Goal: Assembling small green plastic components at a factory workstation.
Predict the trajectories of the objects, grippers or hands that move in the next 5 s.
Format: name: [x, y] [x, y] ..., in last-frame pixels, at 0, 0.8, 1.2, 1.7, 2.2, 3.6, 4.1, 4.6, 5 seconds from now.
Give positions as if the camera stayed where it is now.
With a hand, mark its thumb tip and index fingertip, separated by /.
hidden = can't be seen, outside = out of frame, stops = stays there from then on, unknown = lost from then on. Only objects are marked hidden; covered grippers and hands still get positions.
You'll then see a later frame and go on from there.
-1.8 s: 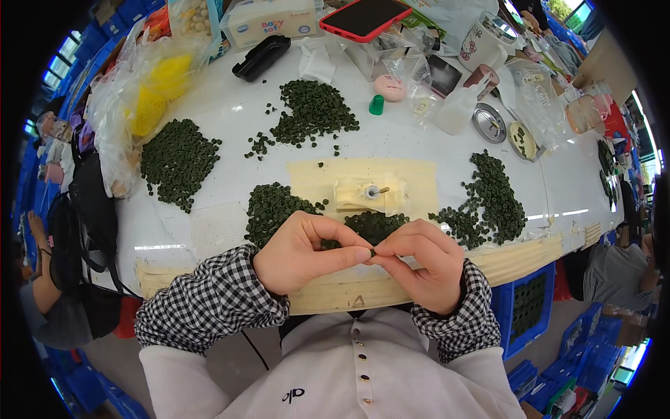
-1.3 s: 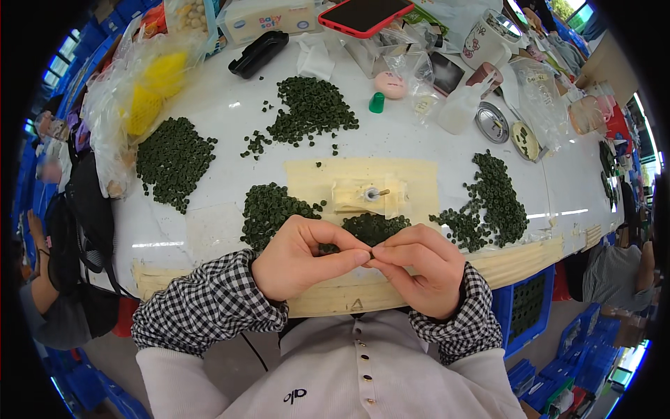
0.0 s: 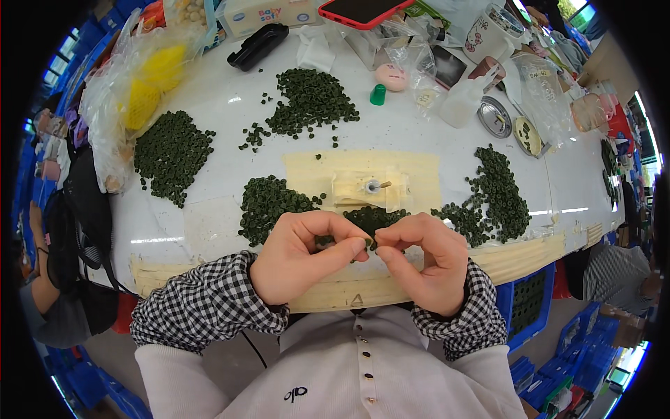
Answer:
left hand: [355, 244]/[363, 240] [221, 200]/[228, 184] [282, 245]/[298, 237] [279, 221]/[302, 228] [266, 220]/[285, 233] [355, 244]/[375, 240] [344, 235]/[363, 240] [343, 238]/[358, 240] [339, 235]/[351, 231]
right hand: [387, 247]/[388, 237] [370, 262]/[357, 246] [374, 261]/[366, 244] [374, 251]/[368, 242] [372, 249]/[372, 238] [394, 248]/[396, 237] [376, 248]/[377, 236] [371, 251]/[373, 238] [377, 253]/[364, 231]

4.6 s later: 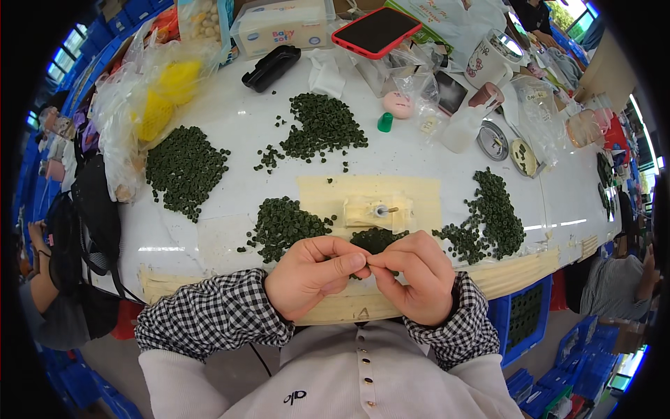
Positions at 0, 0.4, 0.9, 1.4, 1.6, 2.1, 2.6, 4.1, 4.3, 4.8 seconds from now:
left hand: [352, 256]/[366, 258] [349, 253]/[361, 250] [359, 272]/[369, 267] [358, 265]/[370, 265] [360, 266]/[369, 266] [361, 275]/[366, 267] [361, 277]/[365, 268] [260, 239]/[272, 219] [301, 262]/[319, 251] [332, 250]/[362, 251]
right hand: [377, 268]/[381, 257] [384, 270]/[373, 251] [379, 280]/[375, 267] [377, 273]/[381, 263] [378, 271]/[379, 261] [384, 272]/[380, 260] [381, 275]/[378, 264] [380, 269]/[378, 262] [384, 268]/[385, 264] [394, 267]/[390, 255]

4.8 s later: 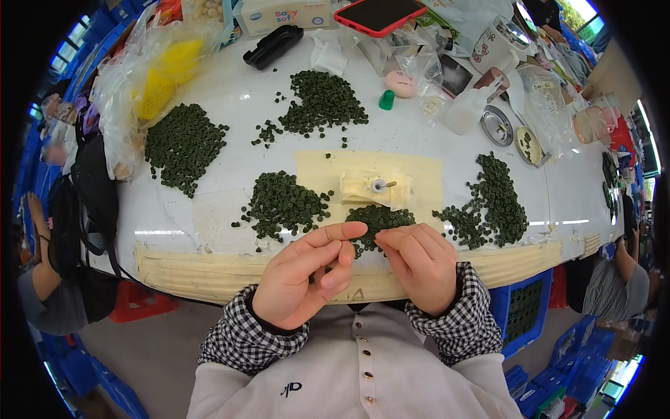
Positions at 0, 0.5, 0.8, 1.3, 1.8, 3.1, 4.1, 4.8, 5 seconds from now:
small green plastic cap: hidden hidden hidden hidden hidden [370, 249] [372, 264] [371, 256] [370, 256]
thin green plastic disc: hidden hidden [385, 235] [395, 239] [387, 242] [375, 247] [373, 263] [372, 256] hidden
left hand: [327, 226]/[358, 228] [319, 234]/[339, 235] [319, 242]/[348, 242] [333, 246]/[356, 242] [346, 237]/[363, 239] [361, 253]/[369, 244] [363, 260]/[369, 255] stops
right hand: [392, 247]/[387, 233] [397, 244]/[393, 235] [399, 242]/[395, 227] [398, 244]/[396, 231] [397, 248]/[393, 236] [385, 253]/[382, 242] [376, 268]/[382, 258] [376, 260]/[380, 253] [379, 259]/[381, 249]

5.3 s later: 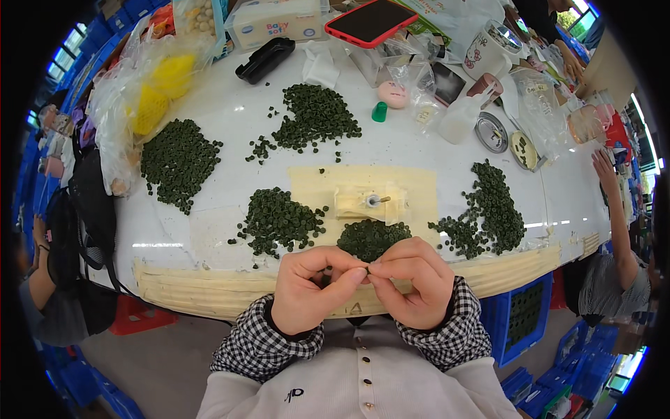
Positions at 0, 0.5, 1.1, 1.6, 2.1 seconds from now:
small green plastic cap: [367, 270] [369, 270] [370, 273] [276, 230] hidden
left hand: [357, 274]/[364, 269] [359, 276]/[364, 267] [360, 277]/[366, 269] [269, 238]/[268, 232] [253, 241]/[260, 215]
right hand: [375, 274]/[378, 266] [378, 275]/[380, 264] [379, 276]/[382, 266] [379, 267]/[381, 260] [363, 263]/[365, 256]

